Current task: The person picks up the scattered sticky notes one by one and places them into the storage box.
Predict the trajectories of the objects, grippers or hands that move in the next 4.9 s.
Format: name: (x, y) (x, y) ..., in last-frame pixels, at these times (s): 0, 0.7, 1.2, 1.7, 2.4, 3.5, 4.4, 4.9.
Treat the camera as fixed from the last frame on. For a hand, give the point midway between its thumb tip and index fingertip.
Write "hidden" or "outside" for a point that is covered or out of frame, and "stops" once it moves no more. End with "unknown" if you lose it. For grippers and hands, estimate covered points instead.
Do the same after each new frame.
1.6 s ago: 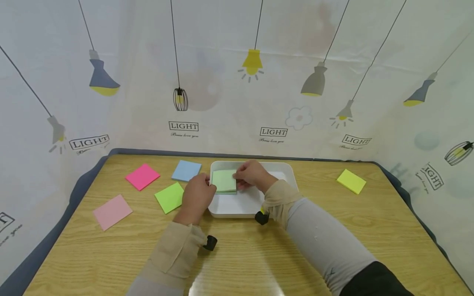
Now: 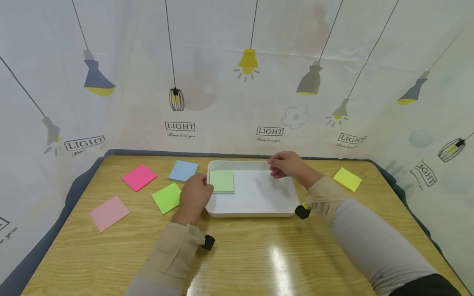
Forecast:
yellow sticky note pad: (347, 179) (347, 179) (347, 179) (346, 180) (345, 178) (346, 180) (342, 178) (322, 168)
right hand: (268, 162) (312, 157) (333, 162) (339, 167) (337, 173) (341, 176) (338, 169) (322, 160)

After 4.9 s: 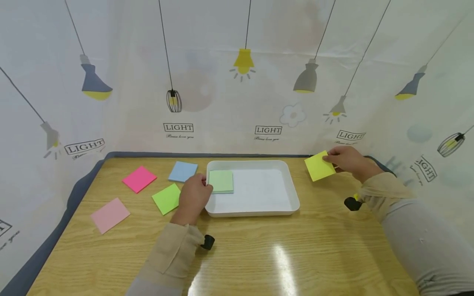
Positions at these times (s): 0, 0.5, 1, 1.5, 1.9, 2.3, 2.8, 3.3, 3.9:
yellow sticky note pad: (320, 166) (294, 162) (266, 170) (250, 176) (246, 178) stops
right hand: (321, 157) (297, 155) (271, 163) (255, 169) (252, 172) (253, 176) (255, 177) (267, 171) (290, 172)

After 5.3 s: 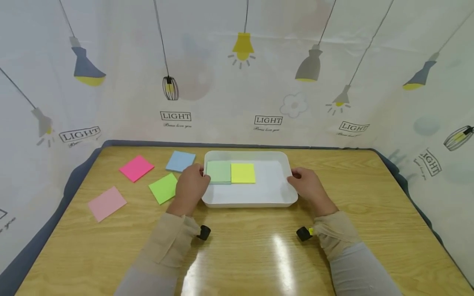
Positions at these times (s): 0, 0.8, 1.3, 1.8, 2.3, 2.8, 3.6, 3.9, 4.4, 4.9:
lime green sticky note pad: (164, 188) (164, 188) (172, 184) (174, 189) (174, 188) (173, 189) (226, 167) (238, 166) (244, 168) (245, 170)
left hand: (209, 173) (180, 163) (176, 181) (177, 190) (176, 187) (176, 177) (222, 159) (232, 162) (237, 165) (232, 172)

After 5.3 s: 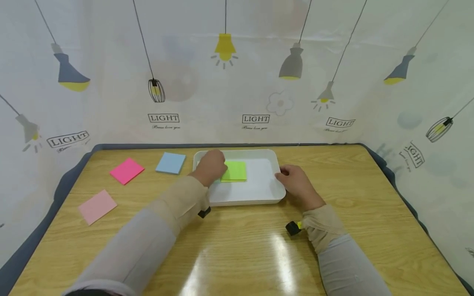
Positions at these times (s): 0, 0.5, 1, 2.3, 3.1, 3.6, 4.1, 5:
hot pink sticky note pad: (127, 171) (127, 171) (127, 171) (133, 169) (132, 176) (130, 182) stops
left hand: (223, 165) (196, 150) (148, 151) (138, 168) (138, 173) (137, 174) (138, 174) (145, 182)

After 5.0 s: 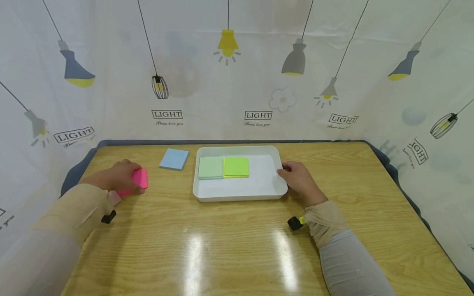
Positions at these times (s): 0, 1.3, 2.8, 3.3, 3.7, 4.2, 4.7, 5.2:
hot pink sticky note pad: (137, 179) (177, 154) (234, 162) stops
light blue sticky note pad: (174, 160) (174, 160) (174, 160) (174, 160) (174, 160) (174, 160) (174, 160) (183, 156)
left hand: (149, 178) (180, 149) (227, 162) (225, 164) (222, 163) (208, 148) (182, 143) (187, 153)

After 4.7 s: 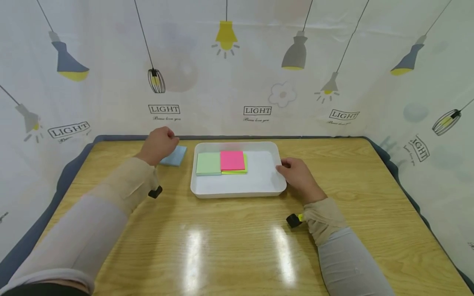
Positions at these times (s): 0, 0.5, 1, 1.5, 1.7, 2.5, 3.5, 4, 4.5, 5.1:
light blue sticky note pad: (174, 156) (179, 153) (180, 155) (177, 160) (177, 161) (175, 163) (235, 150) (254, 159) (258, 159) (259, 162)
left hand: (179, 139) (185, 149) (185, 154) (186, 157) (184, 159) (182, 152) (228, 144) (248, 152) (249, 154) (246, 158)

